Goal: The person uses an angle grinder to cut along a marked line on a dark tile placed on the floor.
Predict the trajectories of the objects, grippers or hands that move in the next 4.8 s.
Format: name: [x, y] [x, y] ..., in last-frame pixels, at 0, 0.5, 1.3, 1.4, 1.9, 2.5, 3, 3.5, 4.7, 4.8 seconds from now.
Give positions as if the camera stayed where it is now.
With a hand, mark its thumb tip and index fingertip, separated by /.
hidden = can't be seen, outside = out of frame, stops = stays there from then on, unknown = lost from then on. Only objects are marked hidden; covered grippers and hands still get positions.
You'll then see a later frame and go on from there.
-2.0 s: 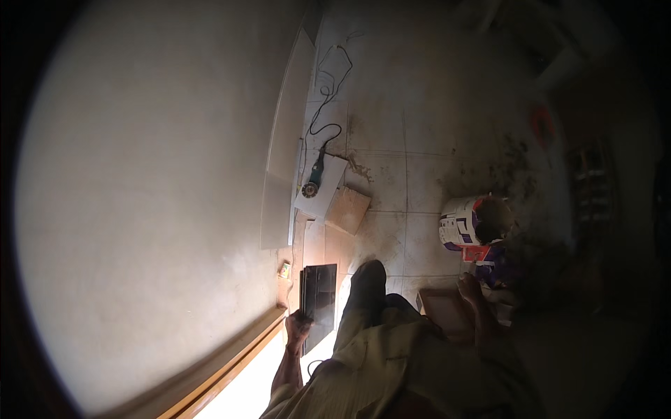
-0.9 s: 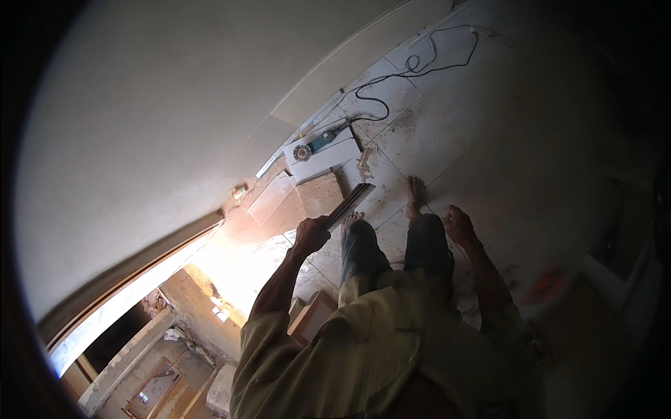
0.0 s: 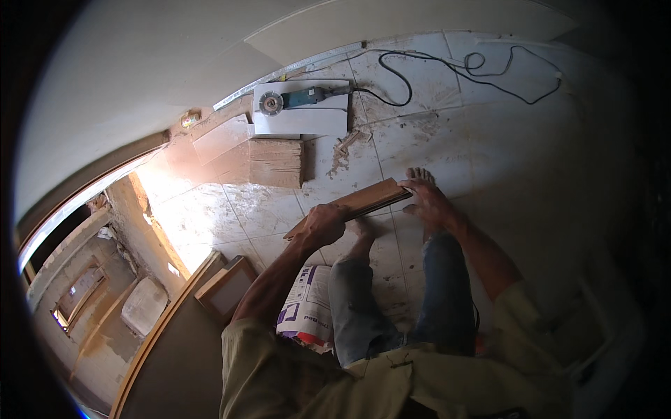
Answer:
stack of black tiles: [354, 206] [379, 164] [439, 130] [439, 131] [451, 141] [458, 144] stops
black tile with marked lines: hidden hidden [443, 129] [444, 130] [459, 140] [466, 145] [467, 146] [465, 145] stops
left hand: [341, 219]/[347, 212] [358, 187]/[360, 181] [426, 142]/[427, 135] [427, 143]/[428, 136] [448, 152]/[448, 145] [455, 157]/[455, 151] [451, 160]/[449, 151] [448, 161]/[440, 162] [440, 160]/[436, 161] [440, 159]/[435, 161]
right hand: [404, 209]/[400, 183] [400, 157]/[400, 145] [421, 103]/[425, 91] [422, 104]/[426, 93] [442, 118]/[442, 107] [449, 124]/[452, 111] [448, 126]/[451, 113] [447, 126]/[453, 112] [447, 117]/[450, 113] [446, 116]/[449, 111]

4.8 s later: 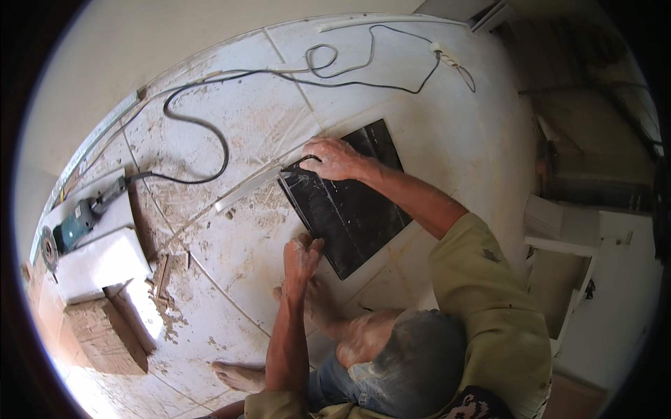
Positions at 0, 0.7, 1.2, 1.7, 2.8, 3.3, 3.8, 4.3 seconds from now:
stack of black tiles: [344, 201] [344, 198] [351, 198] [217, 283] stops
black tile with marked lines: [346, 199] [347, 195] [348, 198] [368, 197] [103, 206] [121, 327] [105, 340] [104, 344]
left hand: [321, 241]/[315, 246] [314, 241]/[309, 246] [326, 245]/[312, 242] [328, 246]/[316, 248] [114, 360]/[119, 366] [158, 378]/[157, 378] [147, 375]/[149, 378] [148, 379]/[149, 381]
right hand: [303, 167]/[306, 157] [353, 142]/[356, 130] [399, 171]/[403, 169] [422, 173]/[419, 178] [105, 71]/[110, 76] [86, 254]/[94, 254] [73, 278]/[84, 267] [80, 279]/[89, 270]

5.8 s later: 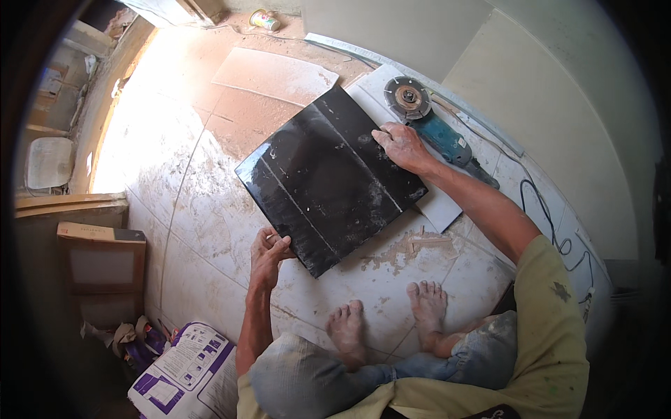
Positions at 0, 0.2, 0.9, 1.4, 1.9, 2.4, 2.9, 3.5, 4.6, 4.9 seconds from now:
teal angle grinder: [440, 136] [440, 136] [440, 136] [440, 136] [465, 130] [481, 127] [535, 187] [533, 193] [517, 213] [546, 210]
left hand: [289, 236]/[282, 229] [282, 240]/[275, 232] [236, 280]/[226, 267] [259, 285]/[243, 265] [284, 316]/[268, 290] [419, 238]/[395, 219] [454, 166]/[453, 159] [454, 173]/[448, 164] [490, 181]/[472, 170] [487, 175]/[461, 159]
right hand: [377, 131]/[386, 135] [413, 143]/[418, 137] [478, 145]/[484, 131] [490, 148]/[490, 142] [424, 154]/[440, 120] [431, 146]/[446, 122] [467, 191]/[452, 171] [448, 232]/[489, 190] [452, 232]/[484, 194] [468, 224]/[494, 189]

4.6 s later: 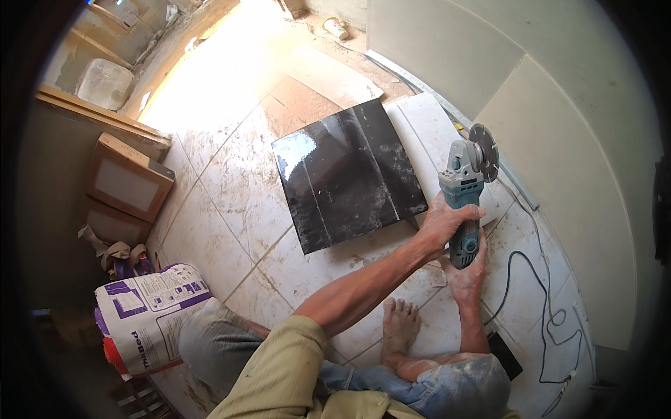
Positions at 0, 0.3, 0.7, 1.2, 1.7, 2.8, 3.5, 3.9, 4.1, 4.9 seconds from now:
black tile with marked lines: [348, 175] [348, 175] [348, 175] [342, 172] [342, 161] [358, 164] [356, 160] [347, 161] [340, 161] [351, 162]
teal angle grinder: [463, 200] [477, 196] [485, 186] [476, 182] [483, 184] [478, 192] [459, 184] [432, 166] [410, 153] [352, 130]
left hand: [483, 207]/[472, 196] [480, 199]/[464, 185] [270, 144]/[252, 143] [283, 191]/[292, 198] [275, 181]/[277, 198] [300, 186]/[296, 208] [332, 185]/[302, 162] [352, 197]/[346, 161] [353, 199]/[346, 163] [356, 219]/[346, 166]
right hand: [442, 255]/[481, 227] [458, 250]/[492, 224] [467, 241]/[496, 221] [455, 240]/[486, 217] [459, 235]/[487, 217] [461, 239]/[486, 217] [449, 239]/[476, 212] [428, 226]/[457, 195] [411, 216]/[440, 184] [363, 187]/[388, 157]

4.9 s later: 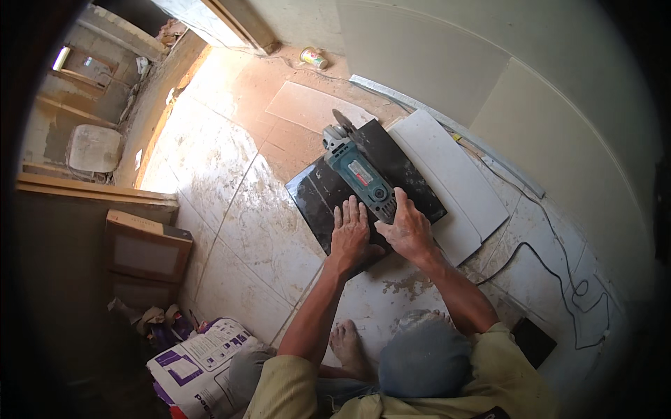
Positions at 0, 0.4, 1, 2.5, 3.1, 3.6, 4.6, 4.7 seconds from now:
teal angle grinder: [360, 173] [399, 177] [355, 176] [360, 176] [355, 165] [348, 165] stops
left hand: [379, 250]/[360, 202] [379, 248]/[361, 203] [376, 254]/[358, 209] [363, 192]/[364, 189] [369, 230]/[350, 195] [364, 228]/[354, 197] stops
right hand: [381, 223]/[399, 190] [412, 233]/[434, 198] [373, 231]/[393, 200] [387, 230]/[405, 196] [374, 219]/[395, 186] [364, 218]/[386, 186] stops

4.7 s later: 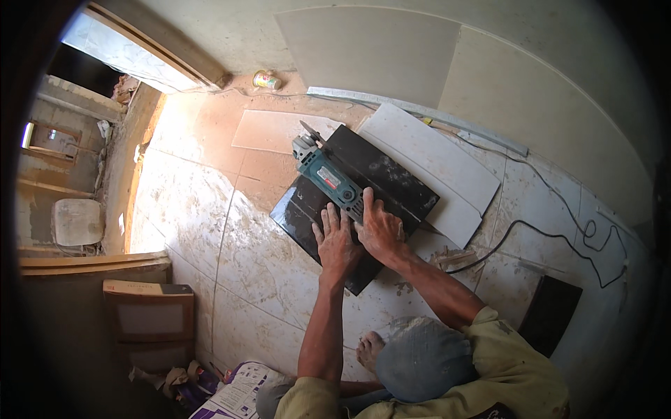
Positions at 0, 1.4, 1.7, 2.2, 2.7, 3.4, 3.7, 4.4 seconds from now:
teal angle grinder: [329, 177] [329, 174] [328, 174] [328, 175] [330, 176] [334, 180] [336, 183] [343, 186]
right hand: [359, 222]/[371, 190] [359, 222]/[370, 194] [357, 222]/[369, 191] [360, 220]/[371, 192] [360, 222]/[372, 196] [366, 227]/[379, 197] [369, 230]/[382, 199] [373, 234]/[387, 206]

